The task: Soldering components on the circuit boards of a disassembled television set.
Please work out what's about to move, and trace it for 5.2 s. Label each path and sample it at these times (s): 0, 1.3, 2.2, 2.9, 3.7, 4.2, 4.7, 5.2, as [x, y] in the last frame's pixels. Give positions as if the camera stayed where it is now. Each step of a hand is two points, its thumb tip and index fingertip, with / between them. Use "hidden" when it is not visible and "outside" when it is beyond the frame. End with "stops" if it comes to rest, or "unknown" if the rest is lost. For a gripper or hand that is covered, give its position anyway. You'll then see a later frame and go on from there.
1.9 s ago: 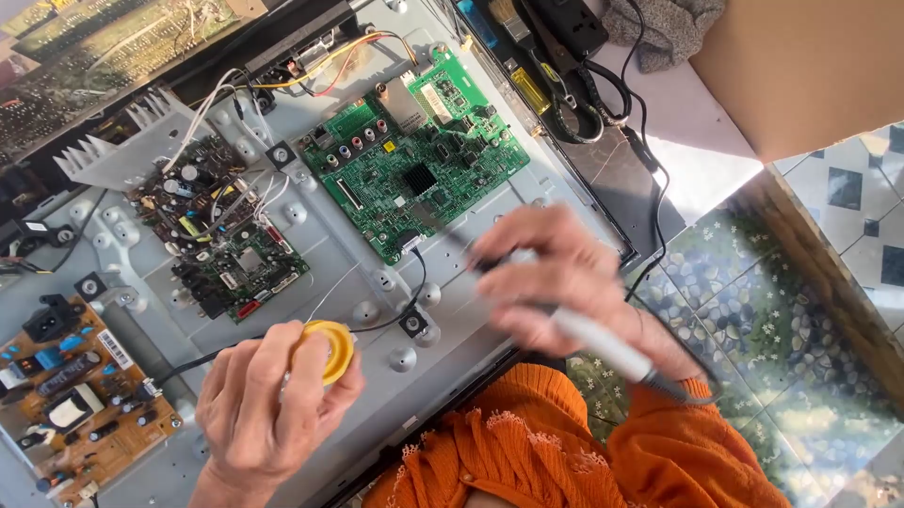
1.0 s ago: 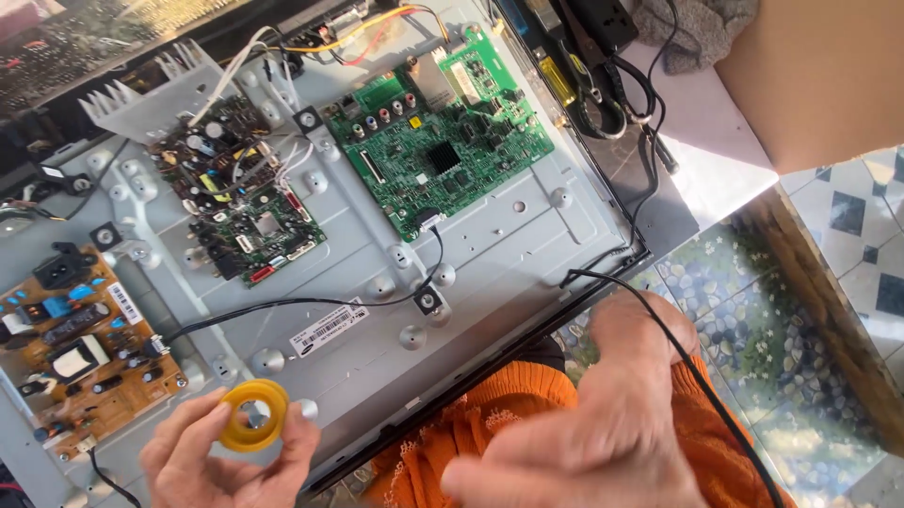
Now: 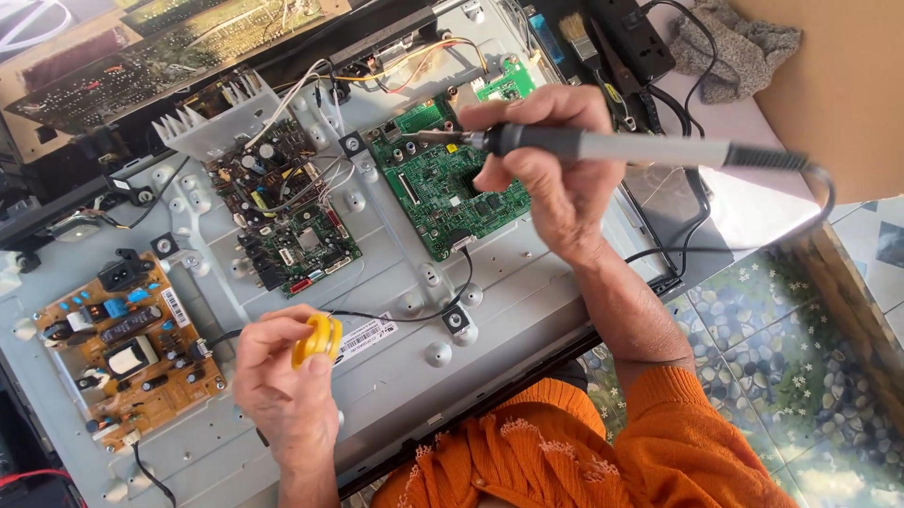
white and gray soldering iron: [600, 147] [536, 74] hidden [583, 116] [541, 217] [540, 192] [540, 194] [540, 200]
yellow solder wire spool: [318, 341] [391, 275] [398, 276] [397, 274] [404, 272] stops
left hand: [324, 351]/[308, 333] [404, 281]/[388, 273] [420, 280]/[397, 275] [418, 278]/[397, 273] [428, 280]/[404, 268] stops
right hand: [513, 152]/[518, 117] [480, 108]/[466, 98] outside/[691, 12] [532, 141]/[515, 133] [484, 214]/[493, 199] stops

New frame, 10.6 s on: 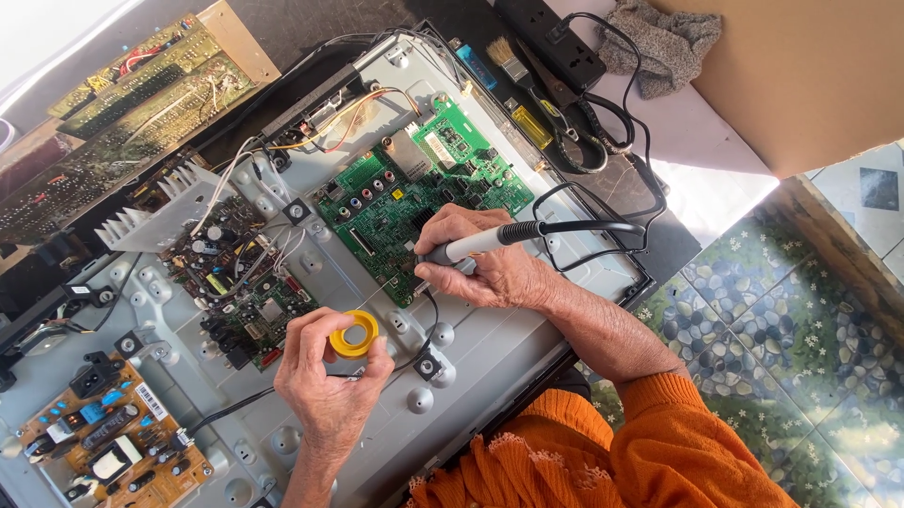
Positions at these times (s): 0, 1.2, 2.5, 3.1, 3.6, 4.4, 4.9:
white and gray soldering iron: [469, 246] [471, 248] [469, 247] [466, 251] [468, 248] [472, 247] [544, 203]
right hand: [418, 271]/[423, 249] [419, 271]/[422, 250] [417, 273]/[419, 250] [417, 276]/[419, 253] [417, 272]/[419, 249] [419, 270]/[421, 249] [477, 232]/[474, 228]

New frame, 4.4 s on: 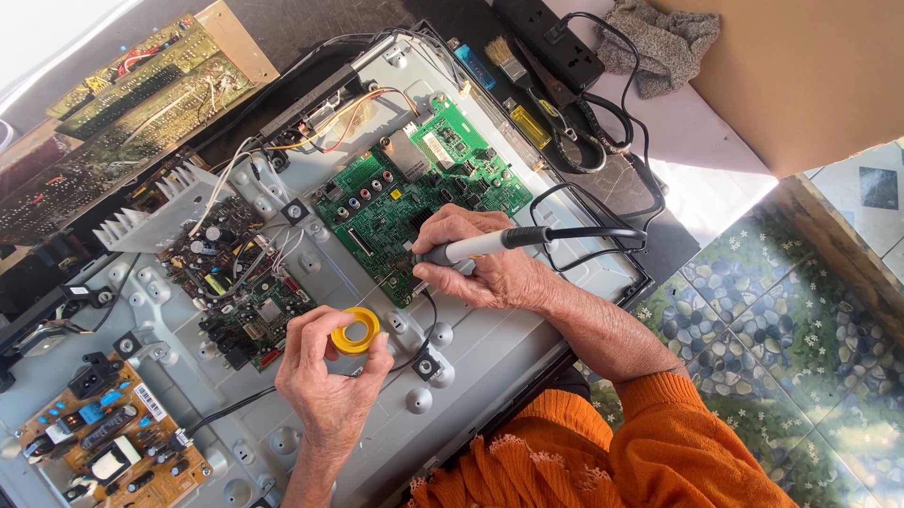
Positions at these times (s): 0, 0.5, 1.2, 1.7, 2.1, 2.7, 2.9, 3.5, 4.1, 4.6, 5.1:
white and gray soldering iron: [470, 247] [542, 203] [475, 323] [475, 313] [466, 309] [478, 300] [479, 305] [571, 219] [591, 212] [602, 215] [592, 216]
yellow solder wire spool: [355, 330] [345, 344] [387, 391] [382, 369] [382, 362] [391, 343] [398, 338] [499, 247] [534, 231] [539, 235] [525, 241]
left hand: [381, 330]/[354, 320] [368, 352]/[341, 332] [377, 421]/[356, 338] [366, 394]/[360, 329] [362, 384]/[364, 322] [373, 371]/[369, 314] [381, 367]/[372, 313] [365, 339]/[354, 268] outside/[135, 505] [163, 456]/[161, 416] [398, 492]/[369, 402]
right hand: [417, 270]/[420, 249] [475, 233]/[473, 229] [418, 385]/[396, 351] [409, 351]/[400, 335] [404, 359]/[393, 330] [405, 335]/[409, 307] [410, 328]/[412, 308] [499, 240]/[499, 225] [533, 216]/[534, 206] [542, 224]/[541, 215] [543, 228]/[530, 214]

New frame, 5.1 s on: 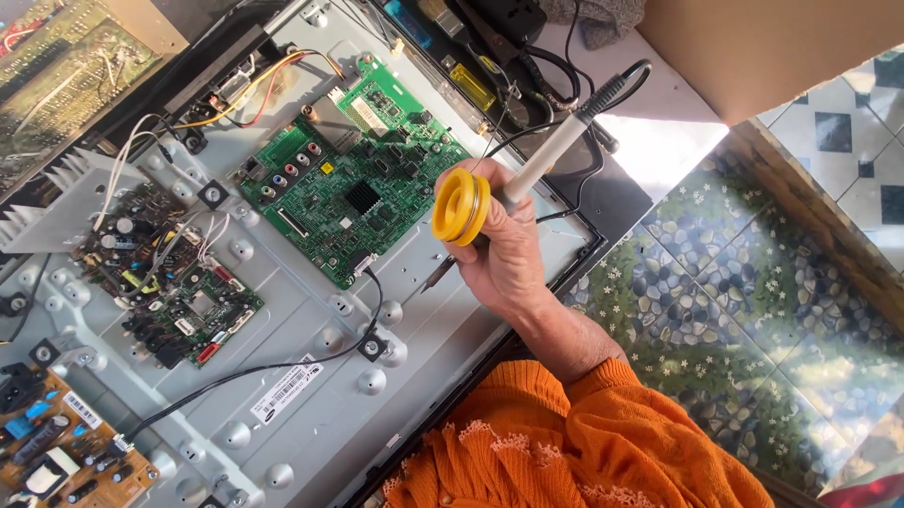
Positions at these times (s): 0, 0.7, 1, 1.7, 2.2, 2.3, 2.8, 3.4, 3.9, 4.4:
white and gray soldering iron: [528, 175] [465, 234] [460, 239] [472, 236] [487, 217] [522, 206] [579, 136] [502, 223] [477, 277] [457, 235]
yellow solder wire spool: [460, 207] [380, 284] [374, 287] [353, 311] [324, 317] [321, 307] [321, 279] [320, 292] [308, 294] [316, 294]
left hand: [316, 485]/[281, 393] [376, 328]/[366, 269] [369, 329]/[367, 281] [361, 337]/[356, 317] [322, 344]/[321, 323] [329, 325]/[319, 311] [341, 285]/[319, 270] [343, 295]/[306, 278] [332, 302]/[287, 286] [341, 306]/[297, 288]
right hand: [477, 192]/[465, 177] [395, 266]/[399, 250] [389, 269]/[390, 253] [396, 254]/[393, 239] [429, 232]/[433, 226] [468, 211]/[455, 219] [565, 143]/[481, 158] [400, 251]/[417, 209] [395, 273]/[405, 245] [386, 247]/[397, 227]

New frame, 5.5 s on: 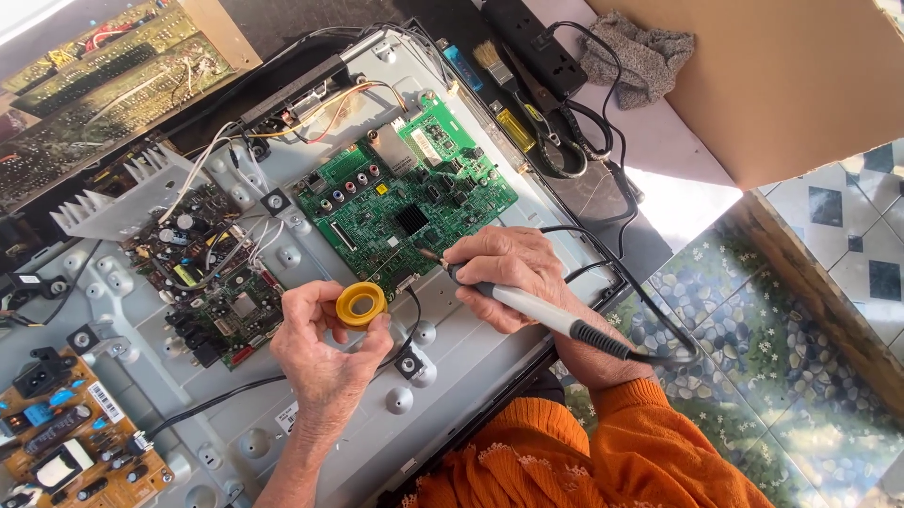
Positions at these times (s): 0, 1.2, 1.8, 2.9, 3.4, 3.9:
white and gray soldering iron: [518, 301] [496, 306] [498, 303] [493, 298] [497, 299] [501, 298]
right hand: [465, 290]/[465, 277] [446, 294]/[447, 283] [448, 293]/[448, 280] [443, 287]/[445, 275] [447, 287]/[452, 274] [449, 286]/[455, 274]

